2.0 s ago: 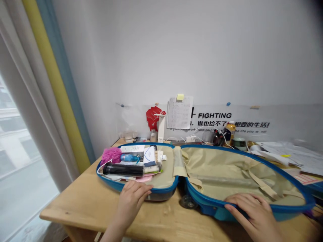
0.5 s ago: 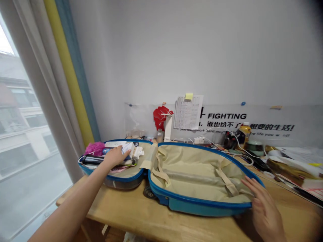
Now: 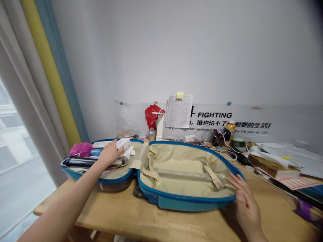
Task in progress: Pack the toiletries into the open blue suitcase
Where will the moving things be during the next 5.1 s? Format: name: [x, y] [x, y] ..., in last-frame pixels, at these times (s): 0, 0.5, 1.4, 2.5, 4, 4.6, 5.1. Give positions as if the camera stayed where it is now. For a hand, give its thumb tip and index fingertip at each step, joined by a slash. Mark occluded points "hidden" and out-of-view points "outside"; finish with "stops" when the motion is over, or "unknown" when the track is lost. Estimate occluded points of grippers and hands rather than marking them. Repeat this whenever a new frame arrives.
white box with blue curve: [123, 144] [197, 173] [212, 183] [208, 185] stops
long white box: [102, 144] [102, 144] [102, 144] hidden [188, 182] [182, 181] [182, 181]
tall black bottle: [82, 162] [82, 162] [82, 162] [82, 162] [82, 162] [93, 164] [133, 150]
left hand: [122, 145]/[116, 140] [193, 180]/[188, 166] [212, 189]/[204, 169] [112, 145]/[113, 142] [184, 191]/[189, 172] [86, 169]/[98, 159] [133, 160]/[135, 143]
right hand: [237, 191]/[225, 180] [231, 195]/[221, 182] stops

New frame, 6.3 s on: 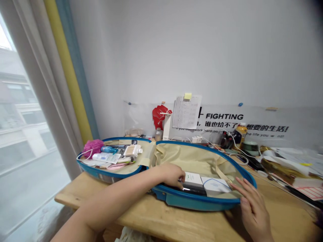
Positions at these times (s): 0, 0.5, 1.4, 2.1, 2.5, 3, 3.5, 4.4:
pack of cotton swabs: [131, 151] [156, 158] [215, 177] [216, 186] stops
small blue bottle: [110, 150] [110, 150] [110, 150] [110, 150] [110, 150] [111, 150] [158, 136] [201, 166]

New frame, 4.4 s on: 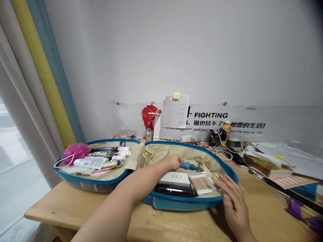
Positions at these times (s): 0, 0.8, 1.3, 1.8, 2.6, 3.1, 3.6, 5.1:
large white and pale blue tube: [92, 162] [92, 162] [90, 163] [97, 143] [183, 158] [191, 163] [187, 163] [187, 163]
left hand: [185, 165]/[183, 162] [78, 168]/[87, 161] [80, 167]/[87, 160] [84, 144]/[86, 138] [175, 158]/[173, 153] [184, 164]/[182, 160] [125, 138]/[128, 139] [143, 146]/[149, 138]

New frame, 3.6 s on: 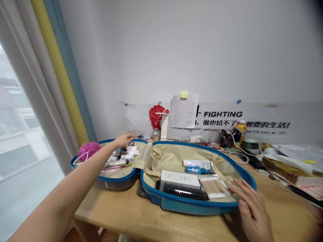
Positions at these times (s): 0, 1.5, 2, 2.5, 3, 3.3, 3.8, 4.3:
clear bottle with white cap: hidden [152, 141] [172, 166] [168, 168] stops
white spray bottle: [106, 158] [106, 158] [106, 158] [106, 158] [109, 158] [111, 154] [169, 151] [172, 162]
left hand: [133, 138]/[136, 138] [151, 146]/[157, 137] [171, 171]/[177, 163] [162, 144]/[167, 142] [103, 160]/[109, 156] [106, 156]/[111, 152] [163, 155]/[166, 148] [168, 162]/[168, 158]

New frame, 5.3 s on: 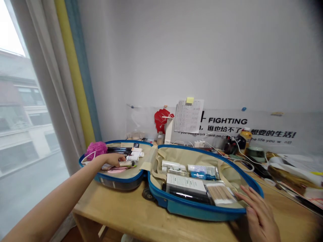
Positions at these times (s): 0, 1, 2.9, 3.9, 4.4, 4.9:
slim cream tube: [125, 163] [174, 154] [176, 160] stops
small white and peach tube: [137, 150] [137, 150] hidden hidden [174, 156] [174, 156]
small white tube: [137, 154] [137, 154] [137, 154] [137, 154] [137, 154] [149, 155]
left hand: [116, 166]/[124, 162] [171, 156]/[170, 152] unknown

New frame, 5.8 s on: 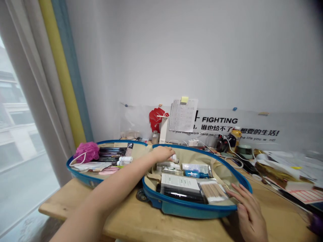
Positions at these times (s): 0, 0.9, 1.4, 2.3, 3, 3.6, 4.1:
small white tube: [172, 157] [167, 163] stops
small white bottle: [126, 159] [128, 158] [129, 158] [174, 166] stops
small green and white tube: [124, 166] [124, 166] [124, 166] [124, 166] [124, 166] [145, 146] [160, 168]
left hand: [172, 160]/[173, 155] [148, 142]/[151, 142] [125, 160]/[129, 158] [162, 173]/[166, 168] [123, 162]/[128, 159] [143, 150]/[145, 146] [160, 166]/[165, 162]

